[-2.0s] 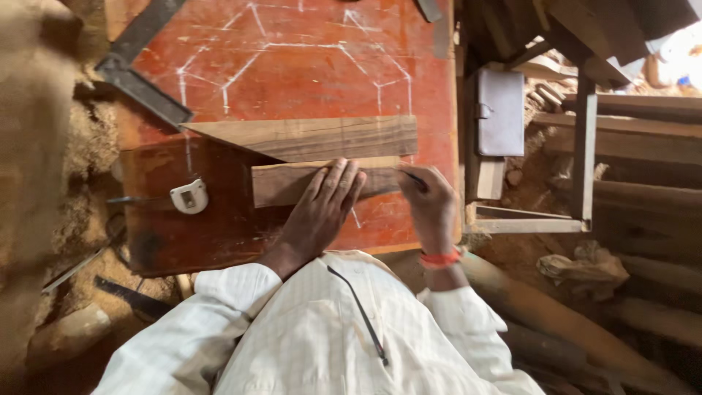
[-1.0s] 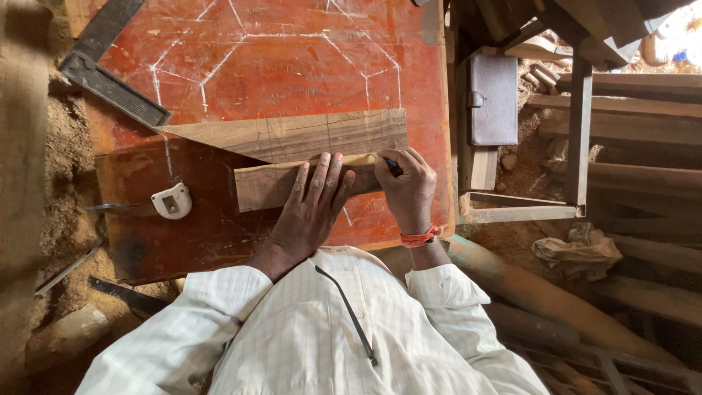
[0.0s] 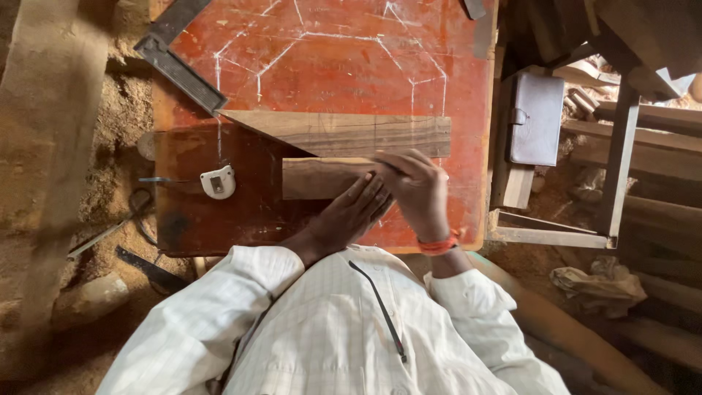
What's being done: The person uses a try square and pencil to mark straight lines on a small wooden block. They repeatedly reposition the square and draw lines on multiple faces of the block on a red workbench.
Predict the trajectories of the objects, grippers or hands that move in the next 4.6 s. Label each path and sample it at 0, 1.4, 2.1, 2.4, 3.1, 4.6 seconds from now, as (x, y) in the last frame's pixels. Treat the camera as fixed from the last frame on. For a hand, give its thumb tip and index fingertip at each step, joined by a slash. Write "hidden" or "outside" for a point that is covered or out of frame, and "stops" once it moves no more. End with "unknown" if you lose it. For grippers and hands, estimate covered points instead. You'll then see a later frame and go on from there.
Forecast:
black metal try square: (170, 24) (170, 24) (170, 24) (170, 24) outside (357, 135)
blue pencil: (384, 166) (361, 163) hidden hidden hidden hidden
left hand: (375, 222)/(391, 192) (373, 211)/(391, 190) (266, 196)/(268, 184) (209, 177)/(194, 159) (195, 49)/(160, 66) (311, 200)/(346, 171)
right hand: (383, 166)/(381, 155) (349, 164)/(352, 158) (509, 204)/(513, 194) (484, 194)/(488, 182) (472, 259)/(475, 246) (355, 203)/(344, 212)

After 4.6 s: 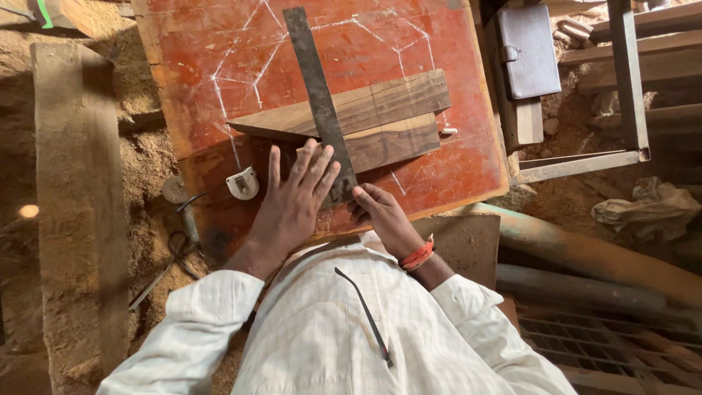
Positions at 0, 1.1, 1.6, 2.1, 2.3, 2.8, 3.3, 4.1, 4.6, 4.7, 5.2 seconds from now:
black metal try square: (327, 123) (324, 113) (324, 113) (330, 109) (333, 106) (407, 102) (402, 110) stops
blue pencil: hidden (379, 160) (354, 142) (394, 201) (425, 201) (446, 175) (410, 143) stops
left hand: (312, 199)/(336, 161) (322, 216)/(338, 156) (325, 216)/(340, 155) (326, 208)/(341, 157) (332, 212)/(351, 161) (370, 204)/(397, 159) (363, 212)/(394, 165) (362, 206)/(392, 163) stops
right hand: (357, 189)/(349, 201) (380, 166)/(382, 157) (357, 145)/(356, 136) (399, 203)/(395, 197) (429, 202)/(426, 192) (450, 179)/(448, 165) (412, 145)/(410, 137) (405, 147)/(405, 140) stops

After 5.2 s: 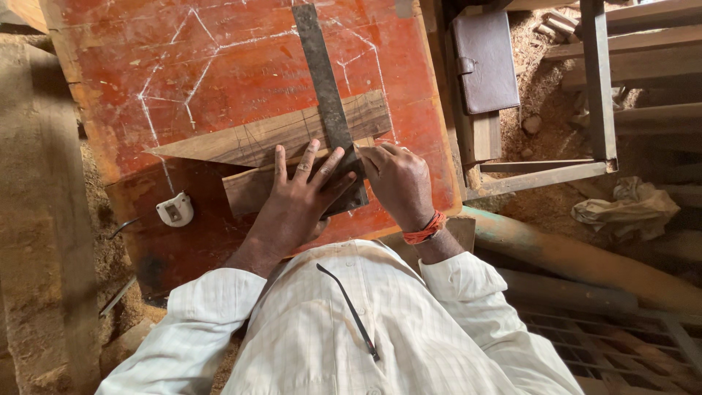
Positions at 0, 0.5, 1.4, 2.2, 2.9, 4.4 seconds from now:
black metal try square: (335, 123) (334, 122) (353, 141) (523, 131) (509, 190) (367, 156)
small rectangular wooden block: (301, 177) (301, 177) (301, 177) (285, 181) (324, 206) (337, 196)
left hand: (328, 218)/(355, 174) (331, 218)/(353, 172) (326, 213)/(352, 173) (233, 202)/(226, 161) (289, 242)/(288, 222) (353, 251)/(380, 184)
right hand: (363, 157)/(362, 151) (367, 153)/(363, 150) (436, 213)/(420, 203) (494, 191)/(487, 185) (487, 250)/(476, 245) (380, 216)/(367, 222)

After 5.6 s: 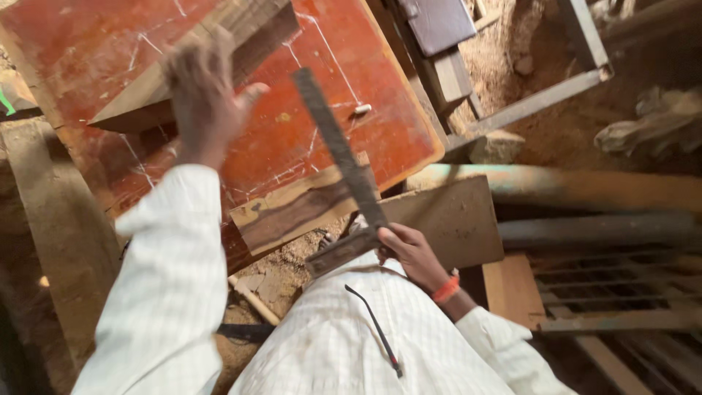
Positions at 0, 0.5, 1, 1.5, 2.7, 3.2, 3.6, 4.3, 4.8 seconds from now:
black metal try square: (350, 170) (326, 155) (327, 152) (326, 153) (322, 147) stops
small rectangular wooden block: (305, 205) (301, 190) stops
long wooden piece with pointed end: (201, 64) (222, 51) stops
left hand: (267, 90)/(222, 34) (341, 237)/(345, 183) (342, 232)/(348, 180) (343, 230)/(349, 187) (342, 230)/(348, 187) (331, 231)/(349, 188) (329, 233)/(347, 190) (343, 232)/(348, 190) (347, 235)/(350, 192)
right hand: (382, 232)/(373, 240) (350, 208)/(344, 220) (353, 203)/(346, 214) (350, 205)/(343, 217) (376, 206)/(368, 202) (367, 198)/(364, 188) (367, 200)/(362, 194) (362, 199)/(357, 189) (373, 211)/(376, 211)

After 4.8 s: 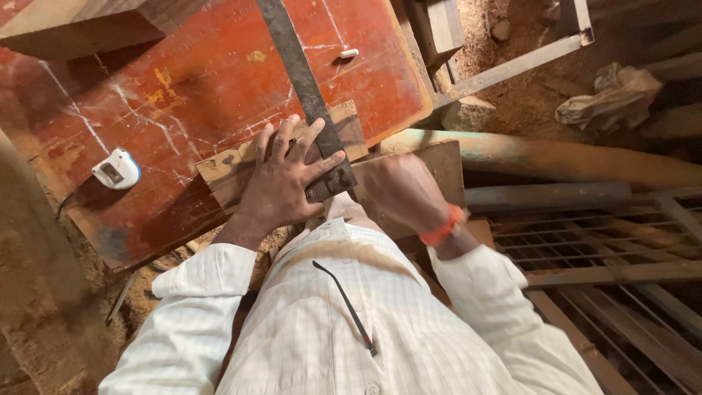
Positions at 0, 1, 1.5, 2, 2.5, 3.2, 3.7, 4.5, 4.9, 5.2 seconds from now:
black metal try square: (311, 102) (484, 110) (522, 111) (525, 51) (506, 35) (309, 85) (296, 95) (300, 92) (299, 87) (299, 82)
small rectangular wooden block: (283, 157) (300, 143) (297, 120) (306, 98) (326, 125) (313, 122) (294, 131) (292, 128) (292, 125) (291, 118)
blue pencil: hidden hidden hidden hidden hidden hidden (363, 134) (332, 118) (327, 108) (340, 145)
left hand: (339, 205)/(344, 158) (311, 183)/(307, 105) (244, 118)/(258, 69) (287, 93)/(312, 76) (324, 159)/(310, 91) (323, 185)/(332, 124) (310, 177)/(317, 137) (295, 166)/(320, 130) (299, 165)/(319, 126) (298, 154)/(320, 125)
right hand: (366, 179)/(368, 179) (490, 186)/(478, 184) (520, 179)/(513, 178) (528, 135)/(519, 133) (511, 126)/(503, 126) (349, 163)/(342, 176) (362, 141)/(359, 125) (333, 126)/(332, 114) (332, 119)/(327, 101) (345, 157)/(342, 147)

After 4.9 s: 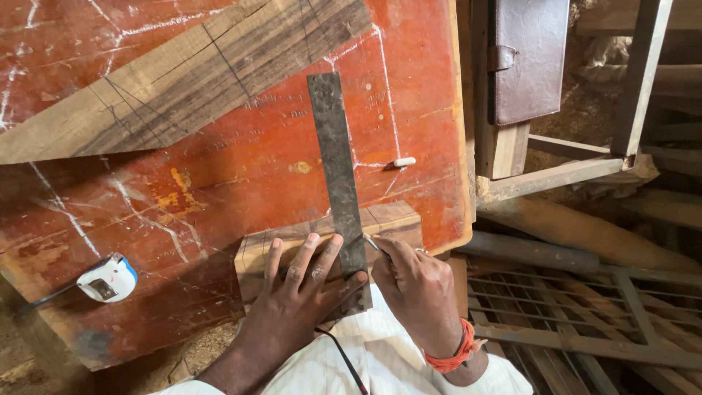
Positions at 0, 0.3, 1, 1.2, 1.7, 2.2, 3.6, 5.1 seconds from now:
black metal try square: (342, 202) (345, 201) (362, 212) (374, 224) (452, 239) (552, 268) (540, 269) (424, 231)
small rectangular wooden block: (330, 252) (331, 246) (354, 263) (366, 272) (371, 261) (365, 251) (387, 283) (362, 260)
blue pencil: (376, 247) (383, 286) hidden hidden hidden hidden hidden hidden
left hand: (333, 303)/(365, 271) (335, 294)/(366, 268) (366, 324)/(389, 281) (374, 331)/(398, 287) (355, 307)/(337, 214) (332, 277)/(346, 257) (356, 315)/(368, 304) (338, 286)/(363, 262)
right hand: (381, 261)/(378, 240) (388, 303)/(385, 290) (406, 313)/(403, 303) (415, 322)/(407, 302) (457, 311)/(445, 303) (513, 322)/(507, 321) (507, 329)/(500, 329) (431, 308)/(422, 303)

